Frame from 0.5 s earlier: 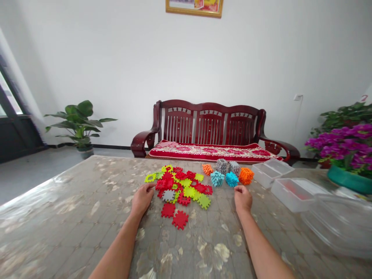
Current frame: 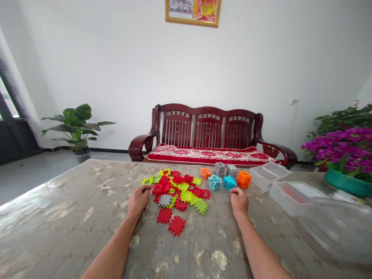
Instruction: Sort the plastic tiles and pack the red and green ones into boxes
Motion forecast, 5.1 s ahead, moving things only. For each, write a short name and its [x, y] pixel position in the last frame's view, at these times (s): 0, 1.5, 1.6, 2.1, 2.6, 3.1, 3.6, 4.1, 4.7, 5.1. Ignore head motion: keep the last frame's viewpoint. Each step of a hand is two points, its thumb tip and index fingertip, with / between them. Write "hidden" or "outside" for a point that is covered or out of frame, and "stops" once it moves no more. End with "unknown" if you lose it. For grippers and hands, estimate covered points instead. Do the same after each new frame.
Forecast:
pile of red and green plastic tiles: [175, 193] [175, 193] [175, 193] [175, 193] [175, 193] [175, 194] [175, 200] [176, 204] [178, 203] [177, 199]
solid lime green tile: [197, 181] [197, 181] [197, 181] [197, 181] [197, 181] [197, 181] [197, 181] [197, 181] [200, 188] [205, 195]
solid lime green tile: hidden hidden hidden hidden hidden hidden [190, 192] [190, 192] [188, 203] [186, 199]
solid lime green tile: [187, 196] [187, 196] [187, 196] [187, 196] [187, 196] [187, 196] [190, 208] [190, 209] [189, 221] [184, 212]
solid darker green tile: [202, 205] [202, 205] [202, 205] [202, 205] [202, 205] [200, 207] [206, 213] [209, 223] stops
left hand: [147, 190]/[152, 187] [148, 191]/[153, 188] [148, 191]/[154, 188] [154, 187]/[153, 185] [167, 172]/[164, 168] [172, 174]/[171, 173] [181, 172]/[179, 173] [196, 183]/[197, 180] [185, 251]/[193, 213] [179, 232]/[187, 209]
right hand: [233, 194]/[230, 192] [233, 196]/[231, 194] [233, 196]/[231, 194] [233, 195]/[230, 194] [201, 206]/[196, 197] [199, 205]/[195, 197] [203, 198]/[200, 202] [204, 196]/[202, 202] [202, 197]/[200, 189] [207, 196]/[207, 203]

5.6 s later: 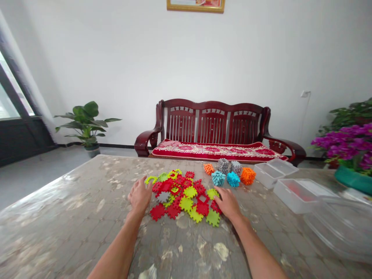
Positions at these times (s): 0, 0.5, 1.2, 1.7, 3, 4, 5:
solid lime green tile: [212, 194] [216, 195] [234, 199] [239, 195] [250, 191] stops
solid lime green tile: [190, 192] [190, 192] [190, 192] [190, 192] [190, 192] [188, 192] [224, 194]
left hand: [150, 181]/[146, 177] [149, 187]/[148, 181] [149, 186]/[150, 182] [150, 186]/[150, 181] [154, 186]/[152, 181] stops
right hand: [216, 196]/[213, 188] [218, 197]/[216, 190] [239, 201]/[236, 193] [241, 199]/[241, 195] [252, 193]/[253, 190] [194, 195]/[188, 194] [227, 200]/[225, 188]

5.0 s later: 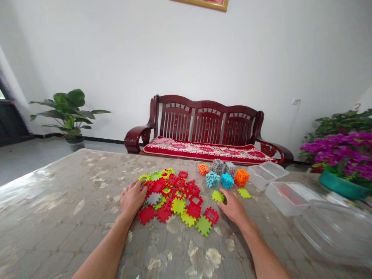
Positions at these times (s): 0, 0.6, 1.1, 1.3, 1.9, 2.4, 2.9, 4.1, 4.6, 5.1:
solid lime green tile: [218, 196] [232, 190] [244, 191] [244, 192] [244, 192] [244, 192] [244, 192] [244, 192] hidden hidden
solid lime green tile: [188, 218] [188, 218] [188, 218] [188, 218] [188, 218] [188, 218] [190, 208] [220, 196] [245, 190] [244, 191]
right hand: [220, 202]/[219, 189] [232, 194]/[235, 187] [245, 194]/[252, 188] [243, 194]/[252, 188] [242, 191]/[246, 186] [190, 232]/[187, 210] [197, 206]/[193, 207] [222, 201]/[224, 187] [247, 193]/[252, 185] [244, 194]/[253, 187]

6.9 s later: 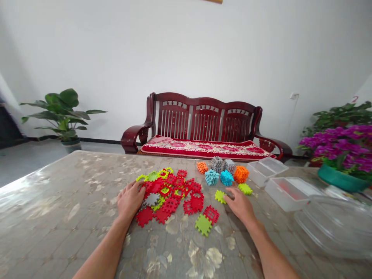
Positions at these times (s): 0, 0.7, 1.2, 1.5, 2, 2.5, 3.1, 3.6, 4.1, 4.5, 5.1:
solid lime green tile: [220, 197] [243, 186] stops
solid darker green tile: [203, 225] [203, 225] [203, 225] [203, 225] [203, 225] [200, 221] [209, 205] [216, 193] [220, 185] [217, 186] [233, 191]
red window tile: [211, 215] [211, 215] [211, 215] [211, 215] [211, 215] [208, 217] [216, 206] [217, 206] [206, 215] stops
left hand: [143, 185]/[144, 183] [143, 186]/[143, 183] [143, 186]/[143, 183] [143, 186]/[143, 183] [143, 186]/[144, 183] [143, 186]/[143, 183] [143, 186]/[144, 183] [143, 185]/[144, 183] [143, 184]/[141, 180] [167, 191]/[171, 185] [129, 183]/[130, 177]
right hand: [226, 195]/[226, 189] [243, 188]/[249, 182] [242, 191]/[251, 183] [240, 189]/[245, 182] [211, 237]/[200, 214] [204, 234]/[200, 215] [210, 212]/[211, 199] [217, 194]/[221, 195] [222, 188]/[226, 185] [220, 188]/[221, 185] [232, 196]/[232, 189]

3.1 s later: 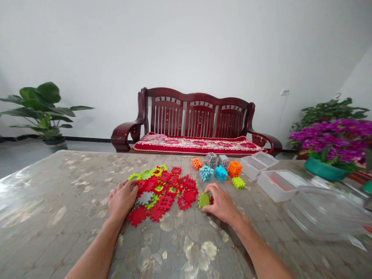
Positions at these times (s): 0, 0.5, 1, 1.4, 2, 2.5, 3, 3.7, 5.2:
solid darker green tile: [204, 200] [211, 188] [215, 180] [211, 181] [227, 185] [225, 186] stops
red window tile: [211, 201] [212, 200] [201, 210] stops
left hand: [136, 184]/[137, 182] [136, 184]/[136, 182] [136, 183]/[134, 179] [161, 189]/[165, 182] [121, 182]/[121, 177] [126, 183]/[129, 178] [127, 183]/[129, 178] [128, 183]/[131, 178] [133, 184]/[134, 177]
right hand: [205, 207]/[205, 194] [212, 189]/[216, 190] [217, 183]/[220, 180] [214, 183]/[215, 180] [226, 190]/[227, 183] [224, 189]/[227, 183] [222, 187]/[226, 182] [222, 187]/[225, 183] [209, 193]/[203, 192]

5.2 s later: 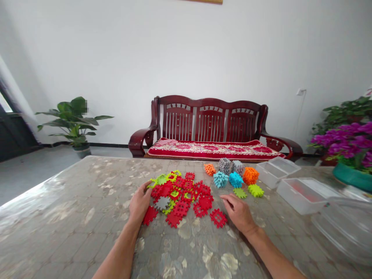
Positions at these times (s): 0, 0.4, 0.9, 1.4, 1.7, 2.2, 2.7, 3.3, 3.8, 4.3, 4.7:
pile of red and green plastic tiles: [178, 197] [178, 197] [178, 197] [178, 197] [178, 197] [178, 197] [178, 201] [178, 201] [184, 204] [187, 203] [182, 202]
left hand: [150, 188]/[151, 181] [150, 188]/[151, 182] [151, 189]/[152, 183] [150, 189]/[152, 183] [158, 188]/[154, 181] [166, 195]/[157, 183] [166, 196]/[161, 183] [168, 198]/[162, 178] [180, 201]/[184, 192] [190, 222]/[187, 192] [177, 211]/[176, 188]
right hand: [225, 200]/[219, 199] [189, 187]/[185, 180] [181, 187]/[181, 179] [199, 195]/[196, 185] [184, 181]/[183, 174] [167, 176]/[171, 170] [164, 177]/[167, 177] [163, 177]/[166, 171] [193, 188]/[189, 179] [208, 198]/[206, 188] [199, 199]/[198, 186]

